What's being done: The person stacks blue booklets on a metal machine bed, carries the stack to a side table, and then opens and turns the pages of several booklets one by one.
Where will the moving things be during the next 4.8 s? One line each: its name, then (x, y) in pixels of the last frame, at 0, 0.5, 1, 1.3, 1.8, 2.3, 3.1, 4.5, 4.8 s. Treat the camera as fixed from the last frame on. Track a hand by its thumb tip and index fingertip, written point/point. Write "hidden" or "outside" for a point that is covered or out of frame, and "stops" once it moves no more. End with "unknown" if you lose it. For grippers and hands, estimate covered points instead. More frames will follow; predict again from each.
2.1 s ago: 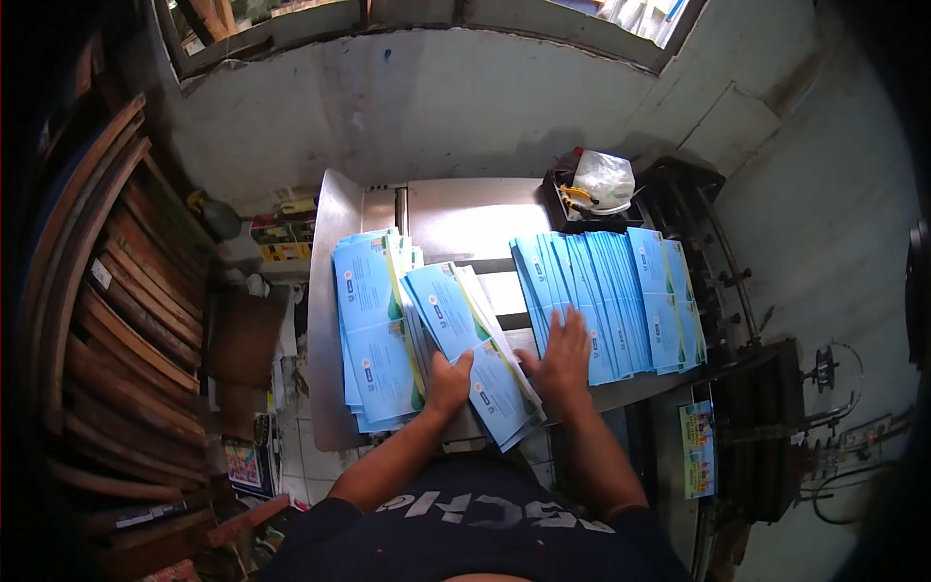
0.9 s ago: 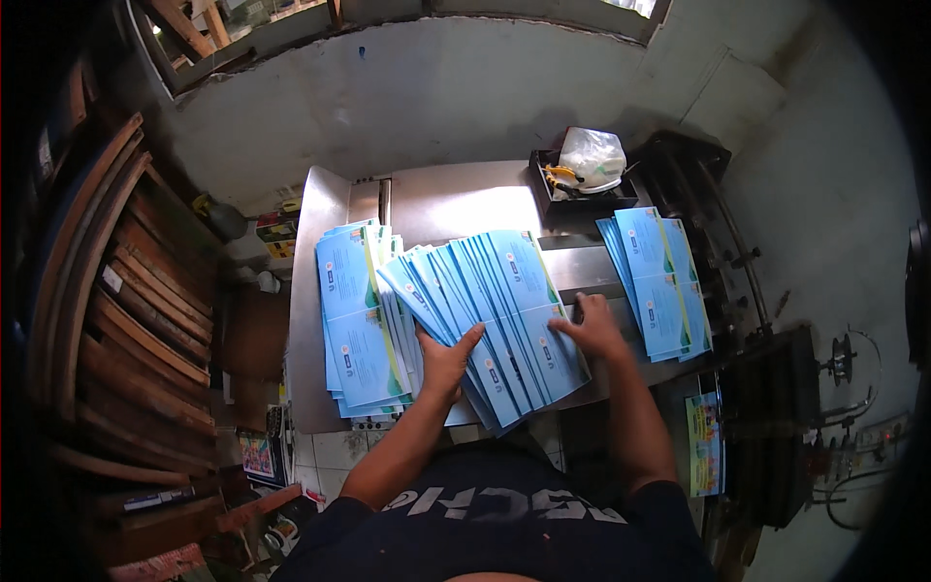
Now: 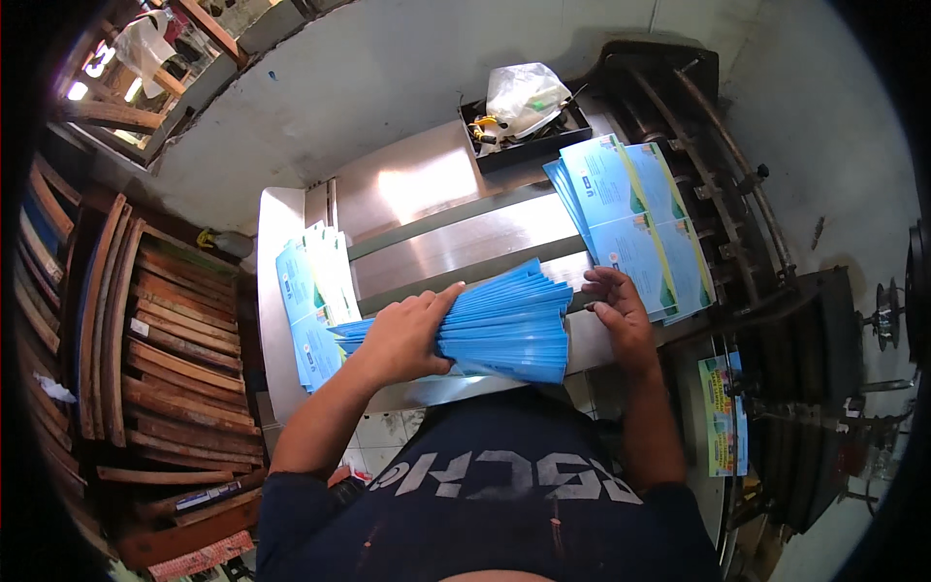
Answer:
thick stack of blue booklets: (463, 327) (485, 353) (468, 349) (473, 365) (464, 332) (467, 340) (474, 336) (477, 329) (486, 340)
left hand: (442, 354)/(457, 283) (444, 353)/(427, 304) (343, 344)/(370, 327) (372, 352)/(386, 324) (364, 364)/(371, 329) (369, 382)/(369, 340) (371, 371)/(376, 333) (359, 307)/(393, 319) (360, 315)/(397, 330)
right hand: (597, 309)/(596, 271) (612, 293)/(556, 293) (589, 324)/(569, 282) (602, 374)/(588, 323) (557, 344)/(577, 301) (559, 358)/(559, 343) (787, 299)/(783, 294) (545, 393)/(548, 338) (569, 231)/(541, 220)

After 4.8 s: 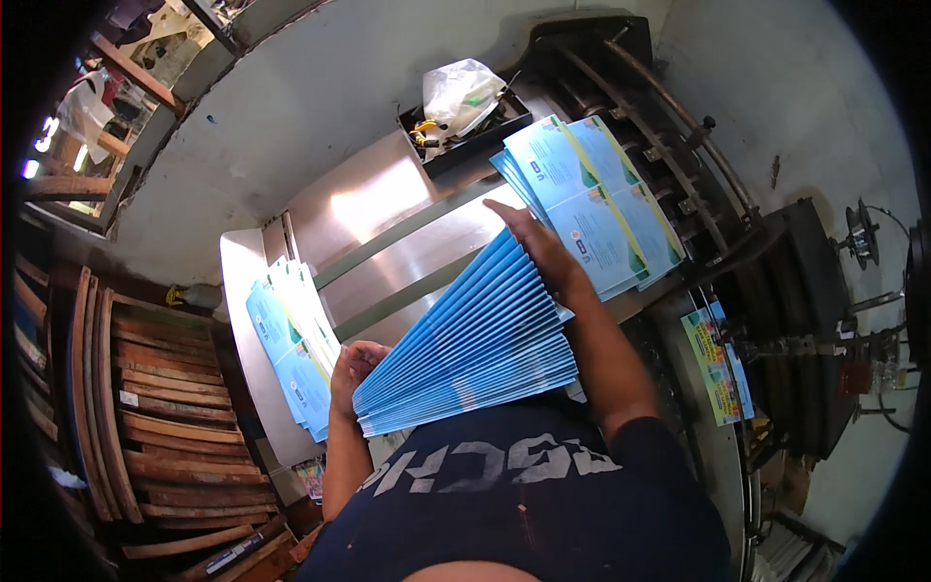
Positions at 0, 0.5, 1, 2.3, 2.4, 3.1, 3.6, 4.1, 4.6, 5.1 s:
thick stack of blue booklets: (465, 343) (442, 345) (446, 368) (439, 360) (437, 362) (446, 366) (434, 375) (433, 366) stops
left hand: (338, 346)/(376, 353) (295, 361)/(337, 332) (313, 395)/(350, 362) (389, 426)/(363, 403) (388, 429)/(357, 400) (473, 388)/(446, 337) (473, 381)/(455, 343) (387, 409)/(364, 375) (400, 426)/(334, 383) (396, 417)/(358, 382)
right hand: (524, 219)/(494, 214) (549, 255)/(503, 256) (579, 304)/(524, 285) (514, 351)/(511, 293) (514, 351)/(511, 300) (524, 347)/(518, 300) (523, 359)/(514, 321) (532, 342)/(520, 308) (524, 374)/(533, 279) (519, 383)/(518, 311)

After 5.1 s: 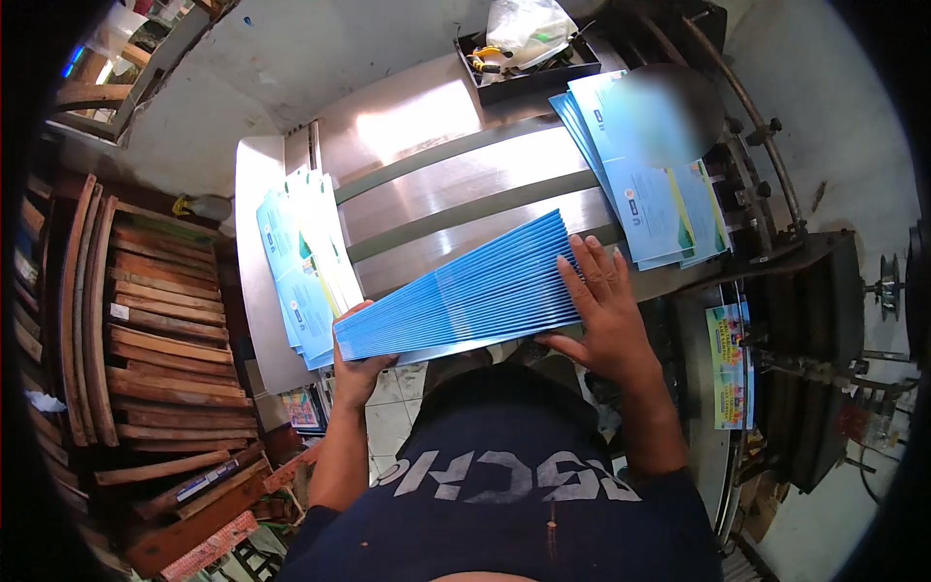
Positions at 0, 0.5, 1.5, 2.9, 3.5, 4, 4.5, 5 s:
left hand: (401, 353)/(365, 308) (396, 346)/(366, 316) (397, 347)/(368, 318) (397, 342)/(368, 317) (400, 343)/(369, 319) (398, 346)/(367, 322) (405, 349)/(373, 322) (406, 349)/(375, 325)
right hand: (545, 336)/(564, 257) (549, 336)/(566, 274) (533, 334)/(554, 279) (521, 336)/(546, 278) (520, 323)/(545, 272) (532, 259)/(548, 253) (534, 259)/(546, 258) (534, 268)/(537, 249)

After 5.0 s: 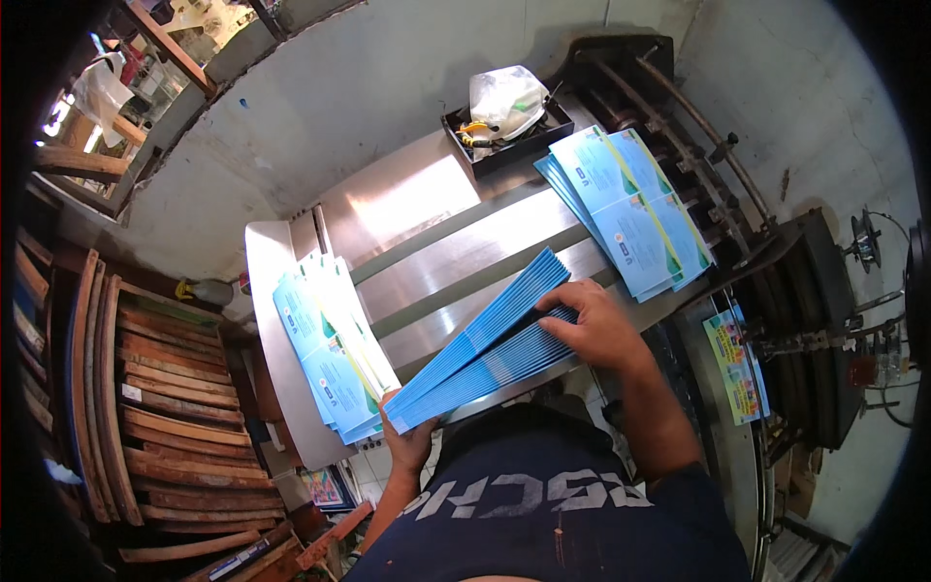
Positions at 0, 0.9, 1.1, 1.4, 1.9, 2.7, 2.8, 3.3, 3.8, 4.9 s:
thick stack of blue booklets: (480, 351) (494, 338) (497, 342) (495, 347) (493, 345) (493, 343) (494, 343) (507, 350) (498, 353) (491, 351)
thin bundle of blue booklets: hidden (429, 173) (434, 232) stops
right hand: (549, 319)/(548, 303) (544, 145)/(549, 134) (508, 191)/(510, 167) (566, 409)/(555, 398) (519, 444)/(510, 441) (492, 441)/(479, 436) (503, 439)/(487, 431) (622, 484)/(623, 480) (578, 333)/(591, 248) (570, 351)/(588, 289)

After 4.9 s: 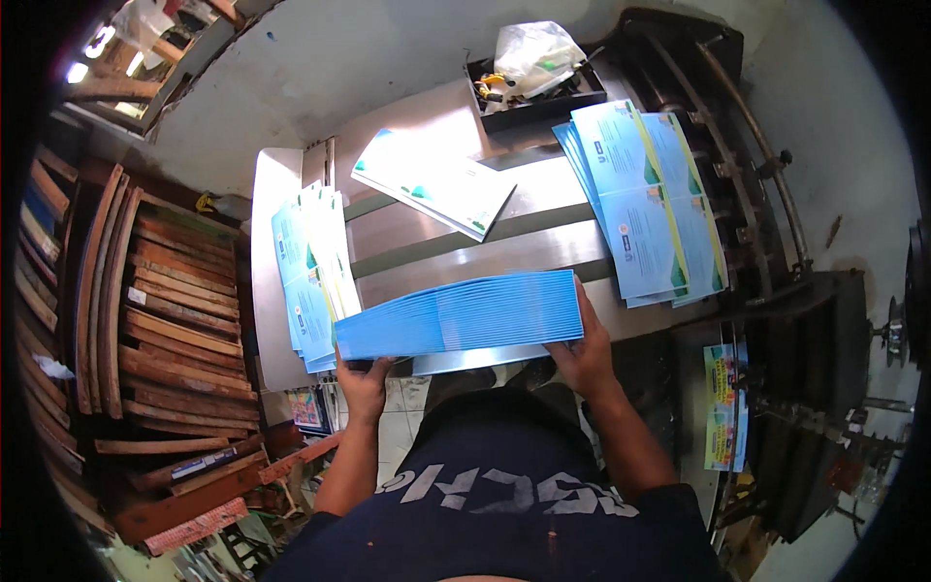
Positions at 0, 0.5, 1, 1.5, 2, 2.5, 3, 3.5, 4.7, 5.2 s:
thick stack of blue booklets: (458, 316) (462, 321) (459, 321) (462, 325) (461, 317) (455, 320) (465, 314) (466, 455) (600, 566) (614, 581)
left hand: (394, 355)/(364, 329) (389, 360)/(366, 335) (430, 381)/(376, 294) (534, 342)/(527, 285) (479, 353)/(465, 292) (376, 354)/(362, 317) (397, 349)/(366, 294) (388, 417)/(390, 378) (610, 553)/(612, 541) (622, 561)/(633, 550)
right hand: (539, 338)/(575, 277) (531, 351)/(572, 273) (530, 337)/(544, 297) (526, 336)/(539, 294) (525, 336)/(540, 296) (529, 331)/(544, 295) (542, 335)/(570, 273) (512, 496)/(557, 478) outside outside

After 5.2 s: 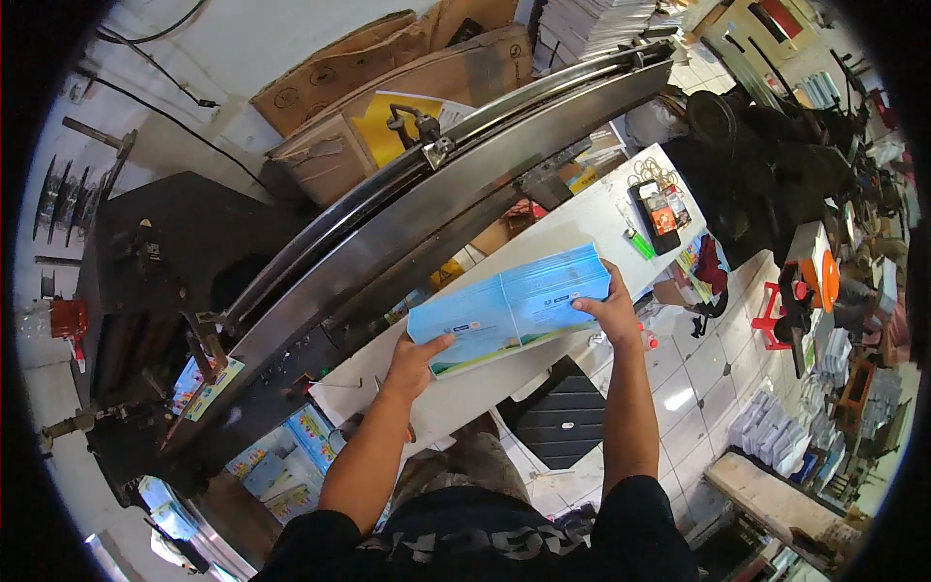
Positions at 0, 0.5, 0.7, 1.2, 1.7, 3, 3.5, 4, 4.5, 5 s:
thick stack of blue booklets: (509, 308) (509, 351) (505, 348) (506, 338) (516, 337) (441, 505) hidden hidden hidden hidden
thin bundle of blue booklets: (172, 551) (172, 551) (172, 551) (172, 551) (172, 551) (172, 551) (172, 551) outside outside outside
blue booklet: hidden hidden hidden hidden hidden hidden hidden hidden (181, 507) (208, 543)
left hand: (449, 340)/(437, 316) (461, 398)/(416, 348) (457, 402)/(408, 349) (460, 381)/(440, 360) (472, 369)/(461, 356) outside outside (244, 576)/(242, 581) (183, 518)/(196, 512) (218, 552)/(220, 549)
right hand: (571, 305)/(589, 261) (568, 354)/(588, 283) (563, 351)/(580, 279) (570, 327)/(576, 289) (501, 280)/(514, 240) (343, 460)/(344, 426) outside (219, 550)/(206, 539) (166, 488)/(151, 459) (175, 496)/(157, 466)

